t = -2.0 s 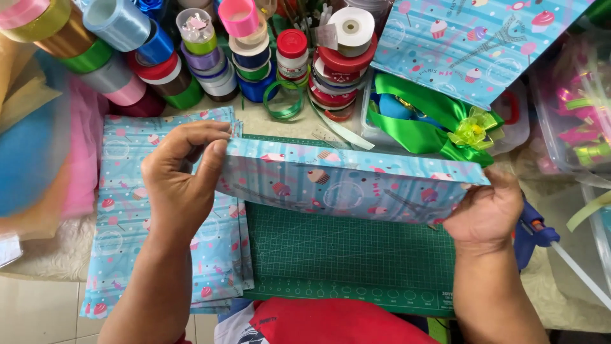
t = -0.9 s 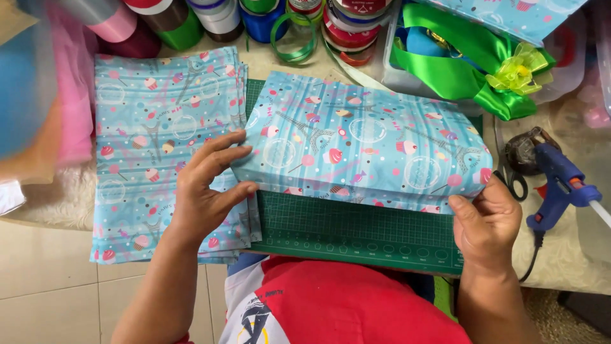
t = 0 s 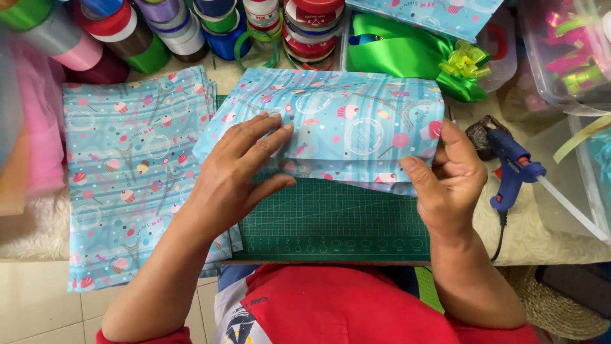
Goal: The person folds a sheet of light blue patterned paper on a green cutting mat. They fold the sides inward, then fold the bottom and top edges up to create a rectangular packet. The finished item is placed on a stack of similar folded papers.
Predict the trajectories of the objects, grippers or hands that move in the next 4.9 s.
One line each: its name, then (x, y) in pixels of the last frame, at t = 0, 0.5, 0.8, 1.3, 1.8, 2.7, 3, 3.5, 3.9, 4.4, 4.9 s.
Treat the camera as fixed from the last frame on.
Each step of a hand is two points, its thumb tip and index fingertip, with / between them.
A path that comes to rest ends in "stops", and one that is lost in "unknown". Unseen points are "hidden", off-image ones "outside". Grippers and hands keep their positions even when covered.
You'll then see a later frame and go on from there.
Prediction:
light blue patterned paper bag: (329, 126) (289, 149) (308, 142) (322, 141) (325, 139) (324, 126) (319, 128) (321, 129) (318, 124) (301, 115) (289, 113)
left hand: (293, 178)/(290, 131) (285, 181)/(280, 161) (308, 159)/(304, 155) (329, 144)/(313, 140) (323, 139)/(324, 113) (307, 116)/(304, 88) (303, 119)/(298, 96) (302, 121)/(292, 101) (292, 114)/(285, 91) (244, 93)/(236, 64) (240, 93)/(233, 74)
right hand: (407, 160)/(434, 119) (395, 153)/(407, 114) (399, 163)/(414, 115) (386, 153)/(408, 119) (387, 152)/(409, 124) (401, 167)/(448, 132) (402, 173)/(435, 138) (396, 130)/(432, 94) (354, 108)/(359, 92) (329, 97)/(330, 73) (299, 100)/(294, 76)

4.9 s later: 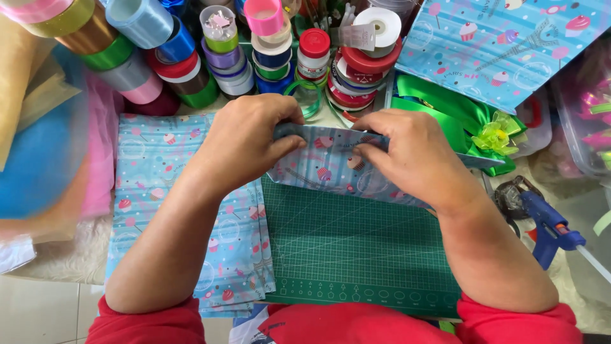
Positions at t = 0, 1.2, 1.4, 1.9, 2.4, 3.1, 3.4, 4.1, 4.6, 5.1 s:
light blue patterned paper bag: (344, 164) (362, 190) (358, 192) (356, 193) (391, 172) (381, 191) (386, 186) (350, 189) (359, 188) (366, 184)
left hand: (300, 144)/(297, 126) (285, 156)/(265, 113) (279, 152)/(262, 109) (286, 150)/(271, 107) (276, 142)/(268, 103) (316, 123)/(319, 126) (299, 121)/(303, 128) (233, 116)/(236, 131) (240, 118)/(245, 119) (254, 180)/(249, 156)
right hand: (353, 153)/(350, 131) (289, 140)/(289, 138) (294, 131)/(291, 139) (294, 130)/(294, 136) (293, 134)/(290, 134) (328, 126)/(332, 132) (372, 140)/(373, 150) (500, 190)/(502, 189) (449, 208)/(461, 188) (457, 206)/(470, 185)

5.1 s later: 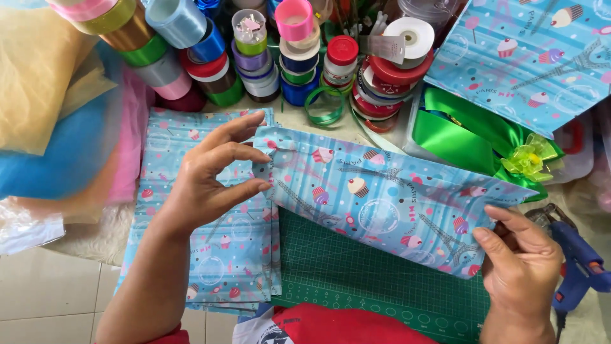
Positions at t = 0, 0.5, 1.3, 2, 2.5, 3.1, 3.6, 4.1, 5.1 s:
light blue patterned paper bag: (382, 199) (385, 201) (380, 198) (383, 198) (393, 199) (396, 196) (396, 195) (394, 192) (389, 193)
left hand: (269, 184)/(266, 161) (270, 180)/(260, 169) (261, 183)/(251, 171) (267, 187)/(264, 158) (272, 186)/(267, 174) (274, 176)/(274, 172) (264, 161)/(269, 167) (266, 157)/(265, 158) (283, 170)/(281, 161)
right hand: (478, 230)/(494, 209) (488, 233)/(501, 213) (488, 237)/(500, 216) (484, 241)/(496, 217) (493, 234)/(508, 211) (498, 235)/(516, 214) (494, 232)/(514, 213) (493, 226)/(512, 209) (490, 233)/(511, 212)

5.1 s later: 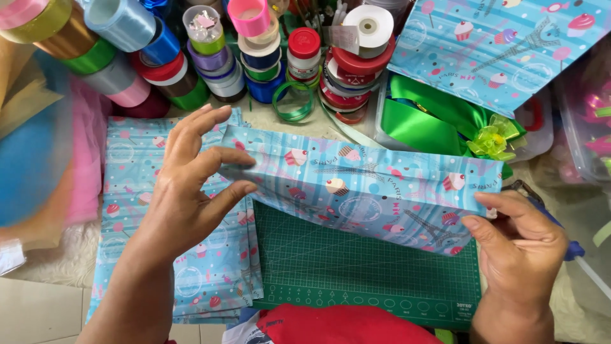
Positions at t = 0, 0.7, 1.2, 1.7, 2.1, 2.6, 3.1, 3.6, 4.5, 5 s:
light blue patterned paper bag: (361, 189) (362, 195) (363, 190) (368, 195) (362, 209) (368, 211) (368, 211) (381, 219) (372, 231) (377, 227)
left hand: (249, 176)/(245, 167) (331, 203)/(320, 193) (365, 197)/(347, 203) (370, 198)/(353, 205) (389, 185)/(386, 160) (380, 196)/(377, 191) (361, 203)/(384, 187) (372, 206)/(378, 212) (338, 218)/(383, 221) (378, 223)/(385, 206)
right hand: (463, 218)/(482, 196) (456, 224)/(470, 210) (465, 214)/(481, 210) (389, 210)/(386, 203) (389, 221)/(381, 215) (388, 224)/(381, 220) (392, 223)/(381, 218) (392, 212)/(397, 214) (419, 240)/(423, 234) (422, 224)/(442, 210)

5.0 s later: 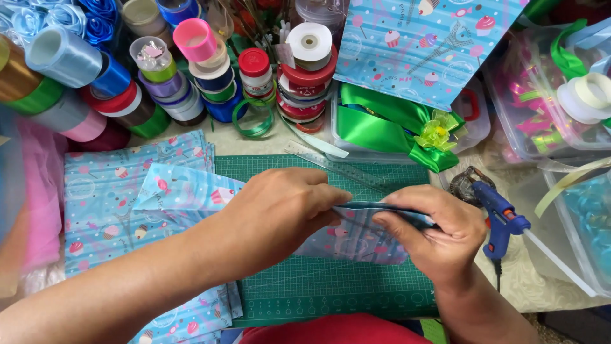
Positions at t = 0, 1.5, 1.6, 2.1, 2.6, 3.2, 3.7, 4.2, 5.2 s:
light blue patterned paper bag: (334, 225) (356, 211) (361, 210) (352, 201) (332, 210) (302, 161) (269, 109) (334, 210) (329, 273)
left hand: (335, 221)/(340, 204) (242, 227)/(253, 192) (242, 233)/(251, 185) (228, 198)/(221, 164) (290, 210)/(270, 207) (257, 186)/(253, 168) (201, 142)/(204, 130) (183, 166)/(155, 144) (347, 238)/(384, 215)
right hand: (375, 216)/(390, 200) (469, 197)/(492, 172) (473, 197)/(495, 176) (468, 186)/(488, 166) (412, 181)/(431, 163) (456, 153)/(476, 72) (349, 207)/(378, 138) (405, 206)/(422, 159) (439, 192)/(416, 173)

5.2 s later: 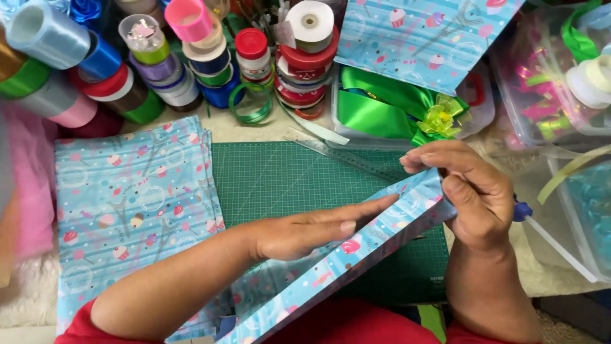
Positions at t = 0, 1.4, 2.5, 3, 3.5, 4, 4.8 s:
light blue patterned paper bag: (334, 263) (210, 235) (290, 161) (296, 158) (299, 136) (302, 133) (368, 217)
left hand: (354, 228)/(391, 204) (169, 101)/(173, 106) (163, 125)/(174, 115) (175, 96)/(192, 94) (182, 63)/(198, 71) (187, 54)/(199, 62) (260, 100)/(274, 96)
right hand: (449, 180)/(424, 161) (321, 263)/(307, 245) (366, 253)/(359, 245) (403, 214)/(401, 197) (390, 205)/(401, 189) (392, 204)/(382, 196) (410, 219)/(396, 197)

